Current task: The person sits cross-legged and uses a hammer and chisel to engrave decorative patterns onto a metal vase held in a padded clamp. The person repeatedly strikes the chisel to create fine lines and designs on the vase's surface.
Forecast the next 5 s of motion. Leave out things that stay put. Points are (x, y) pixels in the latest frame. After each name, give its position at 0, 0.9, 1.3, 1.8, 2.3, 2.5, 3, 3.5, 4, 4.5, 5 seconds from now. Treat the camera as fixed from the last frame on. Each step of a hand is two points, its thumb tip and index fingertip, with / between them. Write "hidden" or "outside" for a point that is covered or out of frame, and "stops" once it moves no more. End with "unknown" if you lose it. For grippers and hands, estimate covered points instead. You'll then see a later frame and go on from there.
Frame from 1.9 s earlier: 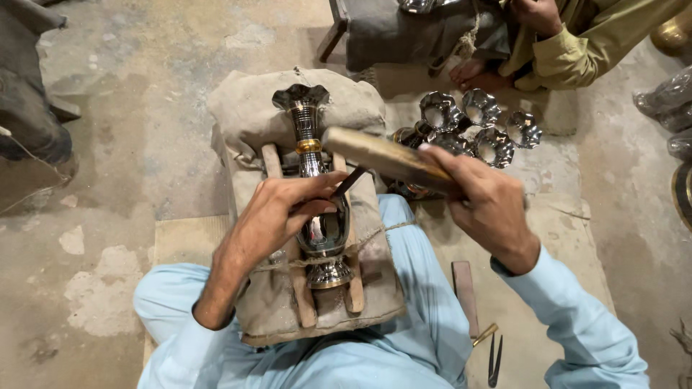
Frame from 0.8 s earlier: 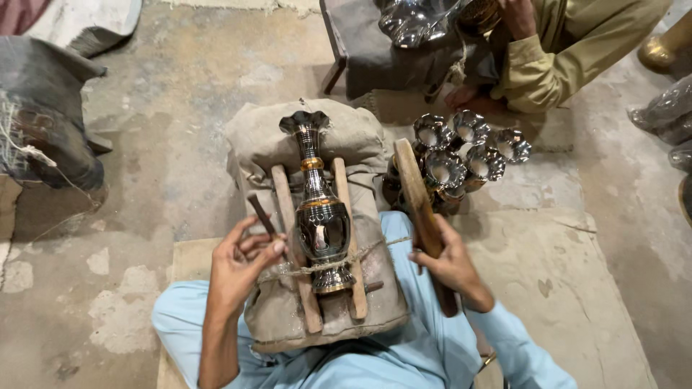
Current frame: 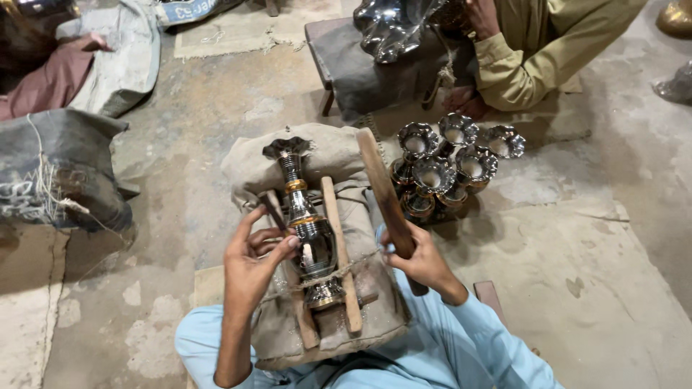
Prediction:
dark metal chisel: (276, 215) (288, 236) (303, 195) (341, 172) (340, 180) (343, 181) (343, 186) (343, 182) (345, 187) (343, 190) (337, 188)
flat wooden mallet stick: (390, 210) (356, 197) (463, 224) (422, 190) (423, 158) (418, 159) (423, 155) (424, 150) (412, 157) (424, 152) (426, 136)
left hand: (293, 238)/(269, 201) (298, 259)/(288, 223) (317, 214)/(299, 178) (340, 200)/(340, 161) (342, 205)/(344, 164) (341, 207)/(343, 167) (340, 210)/(342, 170) (340, 211)/(342, 169) (340, 214)/(343, 173) (339, 215)/(342, 176) (333, 212)/(334, 173)
right hand: (385, 257)/(383, 238) (362, 249)/(339, 201) (412, 258)/(420, 248) (451, 227)/(438, 181) (466, 189)/(439, 137) (464, 190)/(436, 137) (461, 190)/(436, 141) (465, 192)/(443, 141) (455, 190)/(423, 141) (456, 193)/(437, 140) (456, 188)/(437, 134)

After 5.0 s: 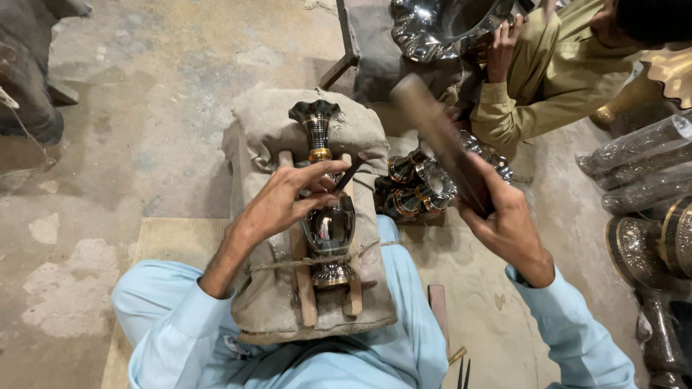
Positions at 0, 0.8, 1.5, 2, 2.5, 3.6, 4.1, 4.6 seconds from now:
dark metal chisel: (346, 177) (333, 174) (352, 194) (341, 190) (310, 192) (352, 201) (361, 190) (369, 207)
flat wooden mallet stick: (449, 149) (410, 202) (406, 215) (425, 186) (404, 154) (429, 183) (401, 236) (460, 213)
left hand: (335, 201)/(346, 160) (332, 201)/(331, 162) (337, 218)/(354, 179) (332, 214)/(341, 180) (321, 212)/(301, 181) (336, 223)/(349, 188) (346, 217)/(359, 182) (345, 225)/(373, 196)
right hand: (462, 203)/(464, 150) (446, 234)/(426, 187) (431, 247)/(423, 199) (454, 214)/(448, 166) (433, 163)/(399, 123) (458, 230)/(446, 180) (429, 276)/(419, 228) (447, 251)/(470, 216)

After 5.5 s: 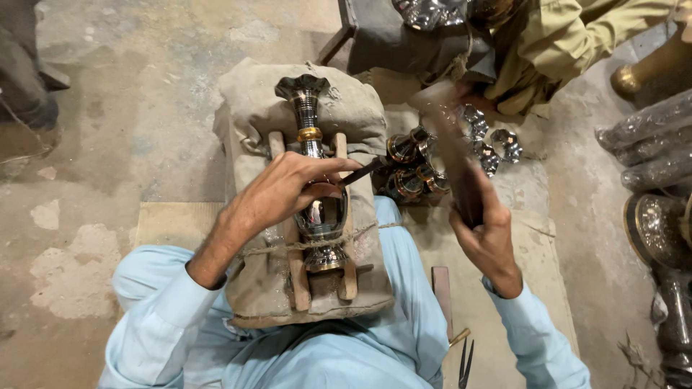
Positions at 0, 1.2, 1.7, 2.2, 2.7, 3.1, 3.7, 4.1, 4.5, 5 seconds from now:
dark metal chisel: (358, 173) (316, 152) (292, 162) (285, 165) (290, 166) (279, 171) (275, 170) (288, 163) (292, 162) (306, 162)
flat wooden mallet stick: (456, 160) (396, 111) (368, 104) (374, 99) (388, 104) (414, 141) (324, 93) (372, 96) (393, 101) (416, 118)
left hand: (338, 195)/(360, 161) (323, 177)/(310, 144) (315, 173)/(289, 146) (312, 176)/(284, 154) (319, 177)/(291, 152) (312, 178)/(282, 158) (307, 185)/(277, 167) (317, 185)/(286, 160) (315, 184)/(288, 156) (322, 184)/(301, 153)
right hand: (456, 210)/(470, 160) (433, 128)/(396, 73) (386, 101)/(327, 63) (373, 91)/(317, 69) (410, 104)/(359, 69) (438, 140)/(397, 115) (376, 88)/(331, 65) (392, 88)/(351, 68) (434, 113)/(390, 73) (440, 130)/(406, 77)

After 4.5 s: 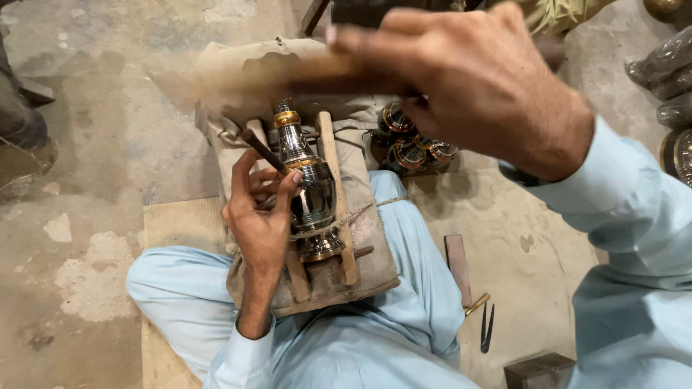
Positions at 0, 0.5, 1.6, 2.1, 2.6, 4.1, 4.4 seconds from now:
dark metal chisel: (266, 152) (282, 150) (329, 149) (333, 153) (306, 150) (308, 155) (284, 166)
flat wooden mallet stick: (351, 73) (383, 89) (426, 101) (452, 116) (398, 160) (405, 111) (368, 117)
left hand: (294, 173)/(261, 146) (302, 172)/(275, 141) (316, 177)/(320, 136) (317, 180)/(328, 138) (310, 181)/(302, 139) (306, 182)/(302, 144) (301, 178)/(274, 144)
right hand: (402, 81)/(340, 40) (415, 99)/(363, 42) (450, 163)/(452, 101) (456, 172)/(462, 116) (443, 197)/(417, 146) (448, 141)/(413, 89) (411, 114)/(355, 68)

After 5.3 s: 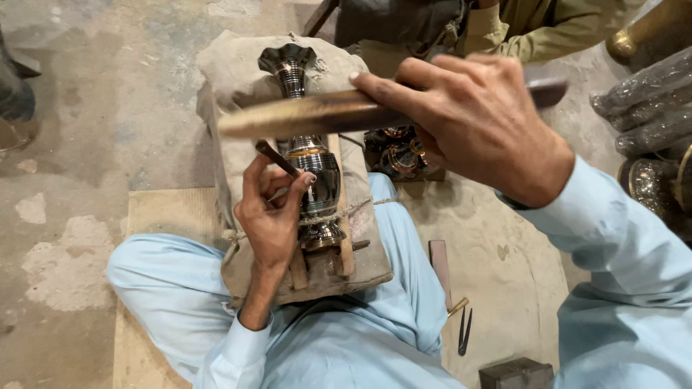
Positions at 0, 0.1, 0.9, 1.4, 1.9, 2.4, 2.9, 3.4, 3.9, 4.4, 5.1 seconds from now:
dark metal chisel: (280, 161) (284, 157) (280, 164) (287, 163) (312, 160) (351, 160) (365, 177) (363, 166) (373, 187) (374, 202) (370, 193)
flat wooden mallet stick: (384, 109) (397, 112) (346, 98) (363, 105) (383, 117) (424, 141) (473, 194) (417, 213) (405, 218) (460, 247) (480, 225)
left hand: (309, 171)/(275, 143) (311, 169)/(277, 139) (307, 179)/(275, 153) (314, 177)/(282, 148) (321, 184)/(305, 152) (331, 185)/(346, 149) (332, 192)/(366, 167) (343, 184)/(371, 156) (336, 196)/(374, 176) (332, 186)/(377, 187) (324, 188)/(368, 179)
right hand: (413, 112)/(364, 71) (422, 115)/(376, 83) (385, 110)/(342, 55) (394, 111)/(360, 65) (433, 134)/(398, 80) (450, 175)/(451, 131) (449, 207)/(462, 184) (435, 249)/(435, 212) (423, 257)/(425, 216) (431, 251)/(445, 235) (447, 234)/(455, 214)

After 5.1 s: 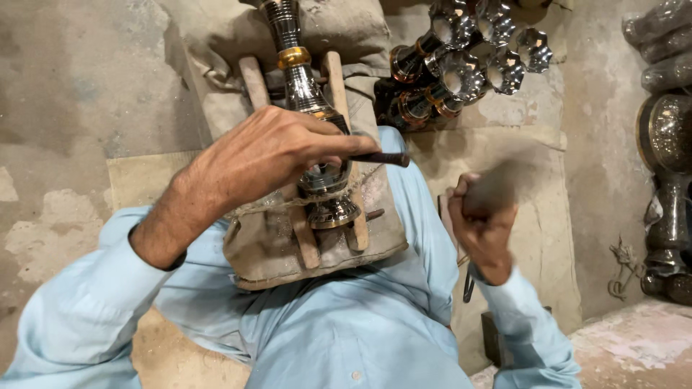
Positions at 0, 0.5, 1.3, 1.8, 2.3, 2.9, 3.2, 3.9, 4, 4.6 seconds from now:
dark metal chisel: (376, 158) (343, 116) (295, 110) (256, 117) (256, 123) (337, 111) (344, 126) (371, 114) (373, 120) (379, 151)
flat wooden mallet stick: (497, 187) (542, 73) (433, 17) (302, 14) (362, 43) (419, 109) (427, 114) (440, 138) (412, 166) (427, 173)
left hand: (319, 150)/(374, 140) (321, 144)/(336, 104) (304, 146)/(282, 102) (290, 144)/(252, 112) (293, 146)/(255, 118) (317, 149)/(326, 103) (320, 149)/(338, 111) (338, 143)/(371, 104) (345, 141)/(377, 106) (343, 145)/(383, 133)
right hand: (458, 195)/(470, 175) (478, 141)/(510, 80) (453, 57)/outside (373, 11)/outside (389, 21)/outside (467, 130)/(452, 89) (477, 140)/(480, 116) (429, 188)/(450, 159) (418, 203)/(428, 162) (423, 200)/(446, 187)

